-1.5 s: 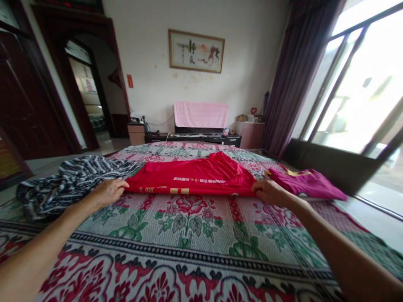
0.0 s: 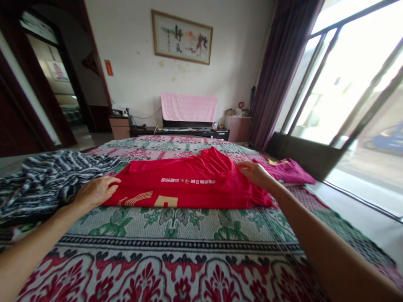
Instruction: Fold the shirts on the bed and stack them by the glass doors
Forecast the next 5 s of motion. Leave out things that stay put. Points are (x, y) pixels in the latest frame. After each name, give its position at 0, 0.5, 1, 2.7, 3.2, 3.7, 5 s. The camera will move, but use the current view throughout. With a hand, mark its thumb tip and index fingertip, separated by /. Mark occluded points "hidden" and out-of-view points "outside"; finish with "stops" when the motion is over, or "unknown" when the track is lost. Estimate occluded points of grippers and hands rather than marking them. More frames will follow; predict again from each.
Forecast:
left hand: (117, 185)/(119, 183) (141, 179)/(146, 178) (209, 201)/(212, 201) unknown
right hand: (240, 170)/(235, 166) (223, 178)/(217, 164) (258, 190)/(260, 193) (232, 185)/(224, 182) (236, 183)/(231, 180) (247, 183)/(245, 186) unknown

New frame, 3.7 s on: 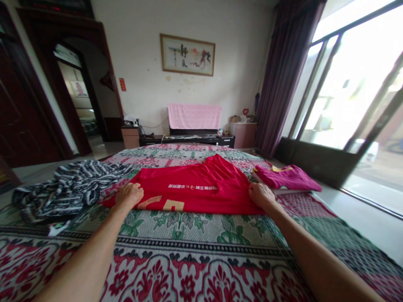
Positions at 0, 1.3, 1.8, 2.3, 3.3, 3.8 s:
red printed T-shirt: (191, 187) hidden (193, 193) (184, 194) (192, 194) (192, 186)

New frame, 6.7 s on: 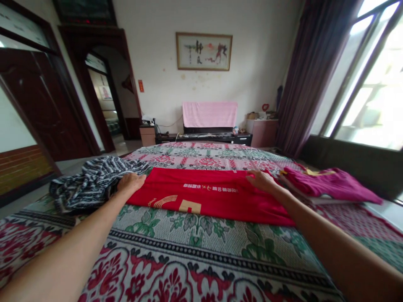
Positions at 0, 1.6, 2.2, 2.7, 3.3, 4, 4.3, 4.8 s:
red printed T-shirt: (204, 194) (208, 192) (219, 194) (239, 192) (230, 195) (226, 195) (217, 194) (215, 192)
right hand: (248, 176)/(248, 174) (249, 182)/(245, 180) (242, 179)/(235, 176) (194, 180)/(197, 181) (213, 171)/(208, 169) (198, 170)/(194, 169) unknown

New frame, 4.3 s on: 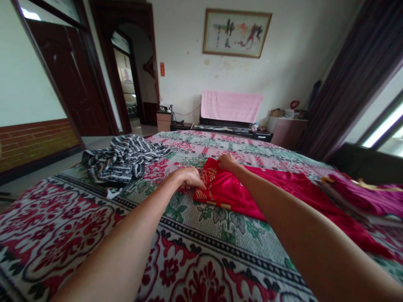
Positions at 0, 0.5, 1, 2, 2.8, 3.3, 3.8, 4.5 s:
red printed T-shirt: (244, 191) (240, 189) (249, 183) (253, 190) (246, 191) (249, 187) (271, 198) (263, 197)
left hand: (205, 191)/(196, 189) (187, 186)/(178, 184) (188, 170)/(180, 175) unknown

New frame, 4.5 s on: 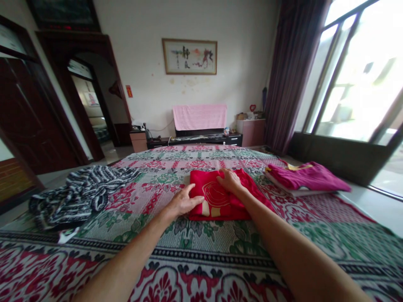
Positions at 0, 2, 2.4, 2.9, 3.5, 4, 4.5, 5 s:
red printed T-shirt: (222, 196) (198, 198) (213, 199) (218, 188) (217, 192) (215, 186) (207, 199) (206, 202)
left hand: (202, 197)/(195, 185) (169, 192)/(165, 192) (208, 187)/(208, 185) (223, 200)/(223, 195) (222, 228)/(219, 215) (208, 198)/(208, 201) (180, 190)/(178, 192) (176, 189)/(176, 188)
right hand: (218, 177)/(220, 170) (182, 168)/(183, 170) (211, 163)/(213, 164) (220, 174)/(220, 174) (235, 183)/(221, 178) (228, 179)/(222, 178) (223, 177)/(225, 181) (219, 177)/(218, 180)

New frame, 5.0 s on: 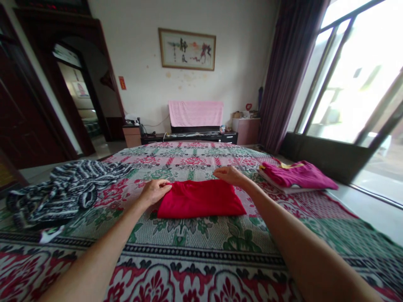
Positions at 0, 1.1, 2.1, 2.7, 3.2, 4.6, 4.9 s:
left hand: (170, 185)/(171, 184) (180, 185)/(180, 177) (175, 186)/(174, 178) (176, 198)/(175, 189) (166, 192)/(162, 199) (160, 191)/(162, 196) (152, 190)/(155, 186)
right hand: (215, 174)/(213, 177) (199, 183)/(193, 179) (209, 184)/(207, 178) (227, 198)/(224, 189) (239, 192)/(236, 193) (230, 187)/(228, 182) (231, 187)/(229, 183)

